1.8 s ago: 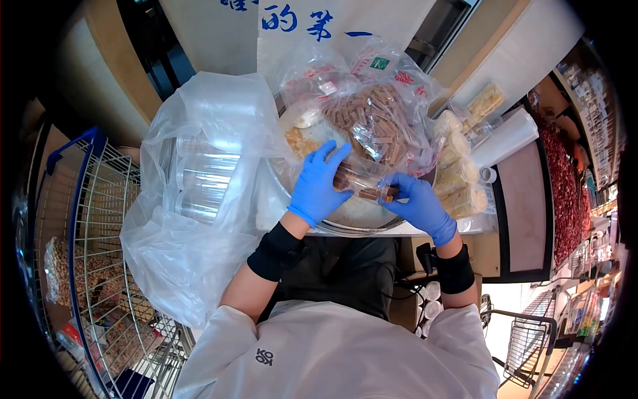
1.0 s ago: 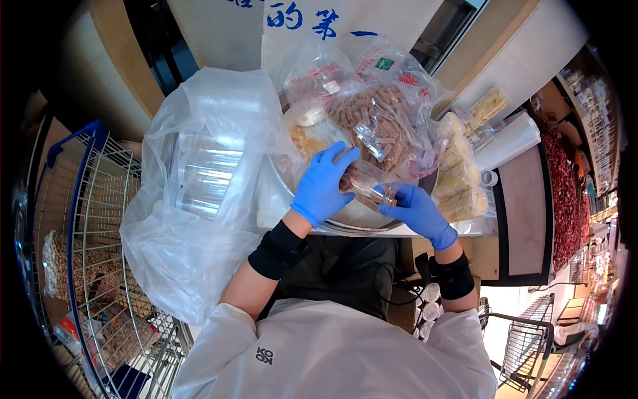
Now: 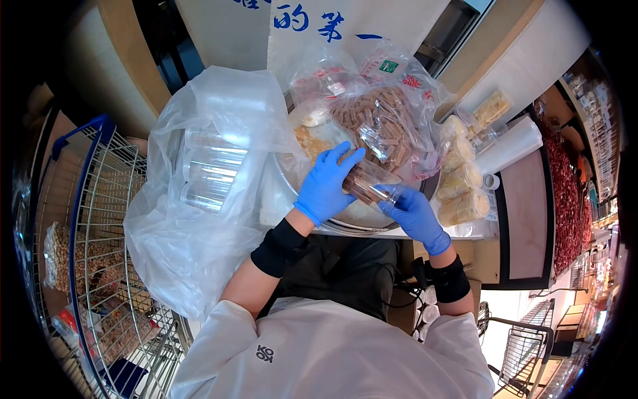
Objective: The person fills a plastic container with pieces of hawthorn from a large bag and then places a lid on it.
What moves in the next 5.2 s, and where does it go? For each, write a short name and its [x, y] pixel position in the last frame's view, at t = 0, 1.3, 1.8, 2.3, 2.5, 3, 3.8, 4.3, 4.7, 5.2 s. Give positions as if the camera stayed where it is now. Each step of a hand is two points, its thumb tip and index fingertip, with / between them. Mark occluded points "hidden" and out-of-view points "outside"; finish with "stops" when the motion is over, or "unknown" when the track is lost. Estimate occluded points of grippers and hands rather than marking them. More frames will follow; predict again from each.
bunch of brown hawthorn sticks: [374, 195] [378, 197] [380, 200] [378, 203] [377, 204] [374, 206] [372, 210] [373, 211] [374, 203] [370, 190]
right hand: [382, 202]/[377, 187] [380, 205]/[370, 188] [379, 208]/[374, 193] [379, 213]/[370, 197] [381, 213]/[369, 194] [381, 216]/[370, 194] [380, 224]/[363, 198] [381, 224]/[363, 199] [379, 219]/[369, 193] [396, 206]/[394, 181]

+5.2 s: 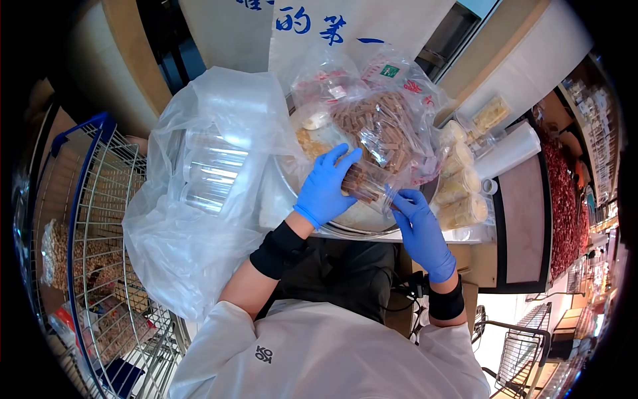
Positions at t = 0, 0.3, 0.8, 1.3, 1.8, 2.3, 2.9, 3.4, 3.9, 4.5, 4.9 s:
right hand: [395, 210]/[394, 185] [390, 202]/[389, 190] [381, 205]/[372, 189] [383, 210]/[366, 190] [389, 211]/[372, 194] [384, 214]/[365, 194] [382, 215]/[363, 190] [385, 211]/[367, 184] [380, 223]/[357, 193] [396, 216]/[380, 202] [394, 216]/[380, 196]

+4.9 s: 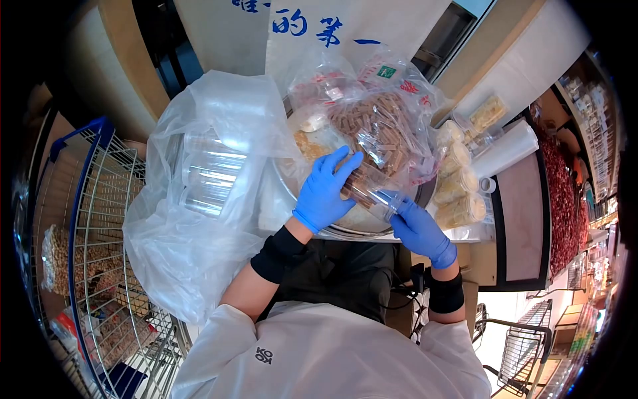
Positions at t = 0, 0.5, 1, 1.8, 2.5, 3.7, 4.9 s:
clear plastic jar: [371, 191] [371, 191] [371, 191] [372, 188] [371, 188] [372, 201] [363, 176]
left hand: [354, 195]/[362, 152] [354, 194]/[363, 152] [352, 192]/[362, 152] [356, 194]/[362, 151] [355, 195]/[361, 151] [359, 198]/[371, 161] [355, 188]/[344, 143]
right hand: [393, 216]/[378, 197] [393, 220]/[379, 201] [391, 226]/[371, 207] [397, 222]/[375, 188] [397, 225]/[377, 191] [387, 239]/[363, 201] [409, 139]/[411, 129]

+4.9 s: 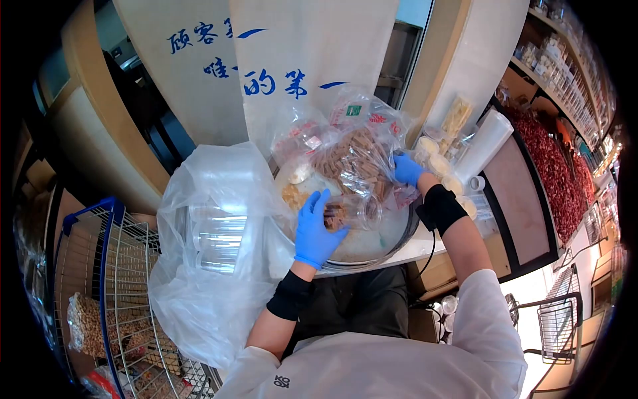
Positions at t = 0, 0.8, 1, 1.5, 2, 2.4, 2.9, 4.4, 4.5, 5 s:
bunch of brown hawthorn sticks: hidden hidden hidden [392, 178] [373, 221] [380, 226] [373, 231] hidden hidden hidden
left hand: [346, 224]/[326, 189] [345, 225]/[325, 190] [343, 225]/[321, 190] [344, 221]/[320, 188] [343, 224]/[323, 189] [345, 227]/[330, 190] [345, 230]/[334, 191] [345, 230]/[338, 194] unknown
right hand: [389, 166]/[389, 156] [390, 171]/[392, 168] [392, 165]/[391, 159] [397, 180]/[394, 166] [379, 227]/[375, 214] [382, 228]/[377, 217] [385, 233]/[378, 230] [375, 223]/[351, 208] [375, 219]/[353, 208] [376, 212]/[348, 208]

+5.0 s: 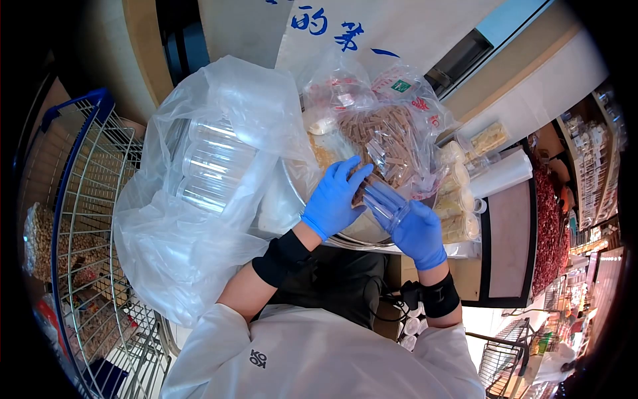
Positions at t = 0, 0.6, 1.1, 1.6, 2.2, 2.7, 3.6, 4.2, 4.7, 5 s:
clear plastic jar: [380, 199] [375, 188] [367, 193] [372, 200] [377, 186] [379, 180] stops
left hand: [361, 203]/[372, 163] [365, 199]/[359, 151] [370, 213]/[366, 156] [372, 215]/[373, 163] [372, 206]/[368, 156] stops
right hand: [414, 199]/[379, 183] [434, 166]/[432, 158] [415, 163]/[413, 161] [411, 156]/[416, 164] [401, 148]/[407, 149] [401, 140]/[402, 139] [394, 121]/[394, 118] [406, 118]/[406, 119] [404, 140]/[404, 129] [415, 137]/[418, 127]

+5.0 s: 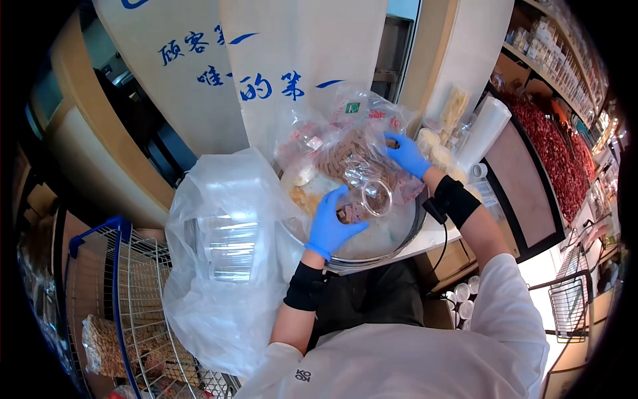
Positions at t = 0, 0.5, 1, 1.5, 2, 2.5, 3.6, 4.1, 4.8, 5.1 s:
clear plastic jar: [364, 201] [364, 202] [362, 202] [361, 201] [367, 210] [369, 212] stops
bunch of brown hawthorn sticks: [392, 143] [415, 158] [407, 185] [392, 190] [365, 212] [361, 211] [366, 207] stops
right hand: [381, 147]/[381, 136] [426, 150]/[406, 144] [405, 162]/[393, 171] [396, 176]/[383, 177] [377, 217]/[364, 205] [378, 205]/[357, 197] [381, 213]/[369, 197] [382, 213]/[363, 200] stops

